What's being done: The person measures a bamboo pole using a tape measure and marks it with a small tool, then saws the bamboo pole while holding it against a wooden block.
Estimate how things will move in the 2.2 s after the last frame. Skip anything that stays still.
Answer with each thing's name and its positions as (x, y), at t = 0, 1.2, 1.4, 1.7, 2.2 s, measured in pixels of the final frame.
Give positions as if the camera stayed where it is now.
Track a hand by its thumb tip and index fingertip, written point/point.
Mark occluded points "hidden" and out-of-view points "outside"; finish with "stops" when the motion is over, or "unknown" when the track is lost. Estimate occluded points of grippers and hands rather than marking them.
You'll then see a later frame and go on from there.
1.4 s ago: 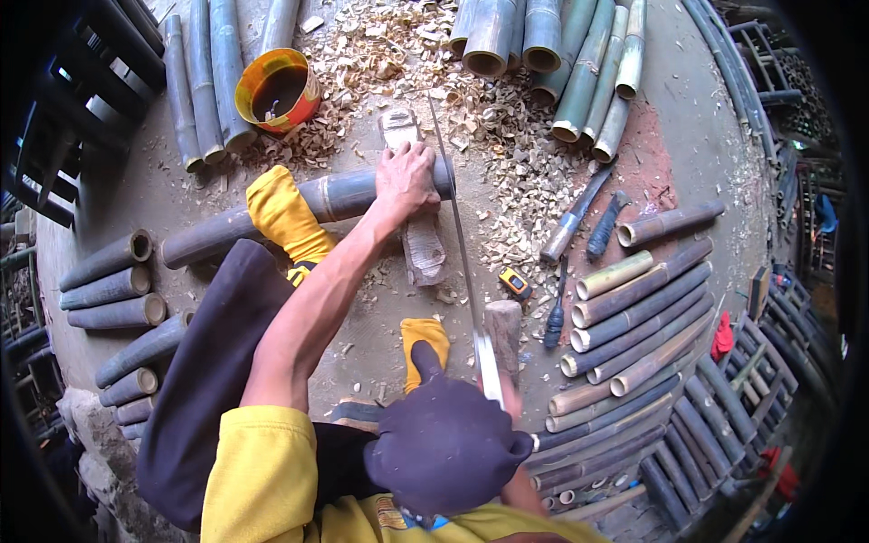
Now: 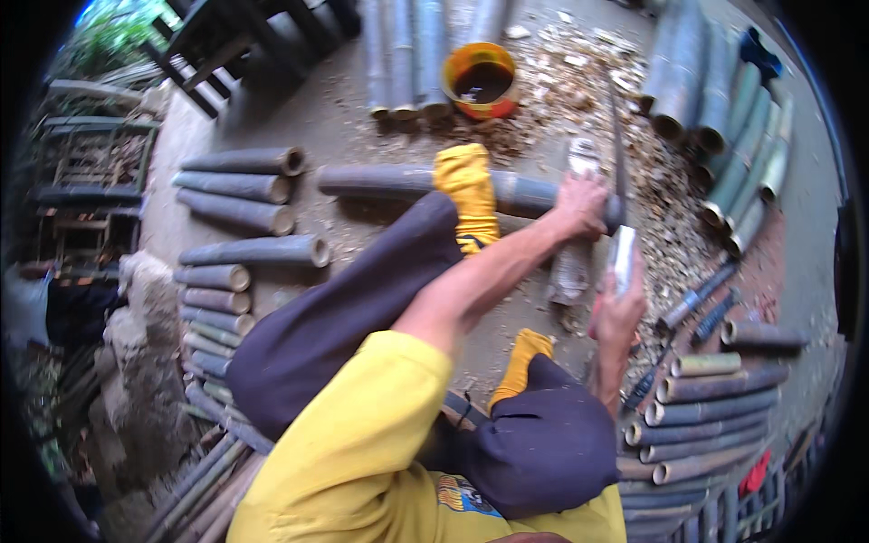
hand saw with silver handle: (621, 190) (616, 249) (602, 313) (603, 265) (603, 278)
left hand: (593, 233)/(599, 195) (598, 224)/(600, 191) (595, 227)/(599, 193) (579, 212)/(588, 181) (586, 225)/(592, 188)
right hand: (613, 269)/(634, 244) (603, 353)/(613, 331) (590, 408)/(601, 386) (585, 355)/(602, 333) (589, 364)/(605, 342)

